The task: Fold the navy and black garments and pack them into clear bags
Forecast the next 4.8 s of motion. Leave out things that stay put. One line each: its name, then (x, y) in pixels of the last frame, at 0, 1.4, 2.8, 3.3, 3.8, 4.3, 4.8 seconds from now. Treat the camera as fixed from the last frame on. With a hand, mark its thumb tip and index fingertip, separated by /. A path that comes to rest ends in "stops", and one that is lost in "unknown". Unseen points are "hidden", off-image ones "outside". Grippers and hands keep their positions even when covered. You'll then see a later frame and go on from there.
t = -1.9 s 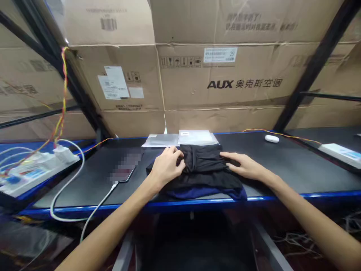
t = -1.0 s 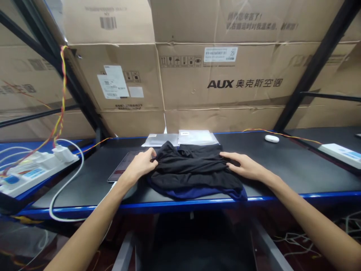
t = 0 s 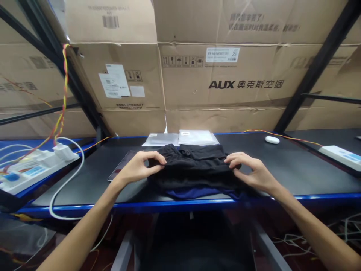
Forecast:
clear plastic bag with label: (161, 139) (161, 139) (161, 139) (161, 139) (167, 139) (166, 129) (194, 149)
left hand: (163, 166)/(164, 166) (182, 144)/(183, 142) (190, 175)/(194, 159) (190, 170)/(193, 159) (160, 147)/(170, 138) (158, 135)/(163, 126) (186, 158)/(196, 151)
right hand: (234, 170)/(231, 170) (219, 142)/(220, 143) (207, 173)/(199, 157) stops

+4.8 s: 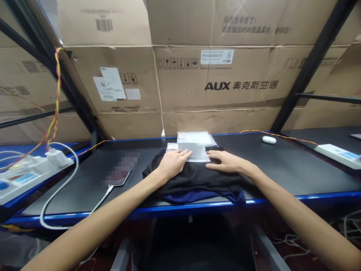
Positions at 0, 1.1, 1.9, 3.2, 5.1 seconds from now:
black garment: (193, 174) (193, 174) (187, 179) (195, 175) (195, 173)
clear plastic bag with label: (190, 152) (188, 152) (190, 151) (185, 151) (190, 139)
left hand: (183, 160)/(193, 153) (166, 160)/(169, 160) (167, 161)/(168, 162) (183, 168)/(191, 163) (179, 182)/(187, 179)
right hand: (207, 167)/(202, 158) (201, 165)/(196, 156) (174, 164)/(176, 165) (210, 163)/(208, 164) (208, 142)/(201, 142)

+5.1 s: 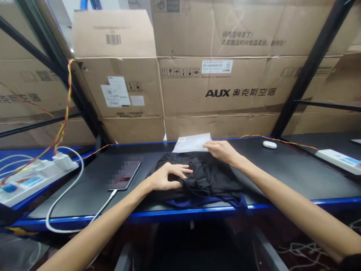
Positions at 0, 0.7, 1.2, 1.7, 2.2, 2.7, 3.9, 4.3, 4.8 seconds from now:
left hand: (182, 186)/(189, 183) (181, 171)/(196, 167) (192, 174)/(203, 160) (184, 166)/(198, 164) (211, 165)/(212, 160) (223, 172)/(219, 167) (197, 174)/(196, 165) (189, 163)/(189, 161) (158, 163)/(157, 156)
right hand: (209, 147)/(203, 147) (212, 154)/(206, 147) (221, 171)/(214, 165) (224, 174)/(216, 164) (228, 162)/(220, 156) (225, 166)/(218, 158) (227, 171)/(220, 161) stops

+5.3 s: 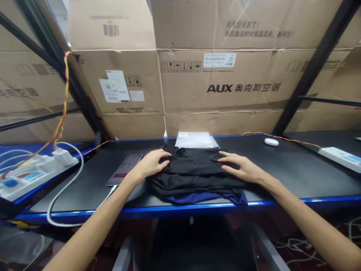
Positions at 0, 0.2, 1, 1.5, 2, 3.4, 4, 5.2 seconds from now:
left hand: (168, 161)/(172, 156) (168, 161)/(171, 159) (166, 186)/(167, 189) (179, 155)/(184, 152) (184, 146)/(184, 143) (191, 171)/(192, 156) (191, 171)/(192, 157) unknown
right hand: (224, 168)/(218, 161) (223, 169)/(217, 164) (235, 190)/(226, 187) (226, 162)/(220, 156) (221, 145)/(223, 145) (200, 169)/(196, 157) unknown

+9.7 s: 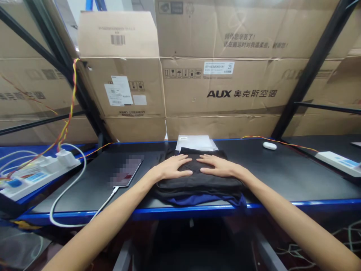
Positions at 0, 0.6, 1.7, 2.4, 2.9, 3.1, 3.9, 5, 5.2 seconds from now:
left hand: (191, 174)/(192, 160) (185, 154)/(186, 150) (180, 165)/(183, 165) (166, 177)/(165, 178) (170, 159)/(166, 160) (166, 157)/(162, 156) (165, 157)/(159, 159) (195, 162)/(193, 164) (189, 164)/(176, 171)

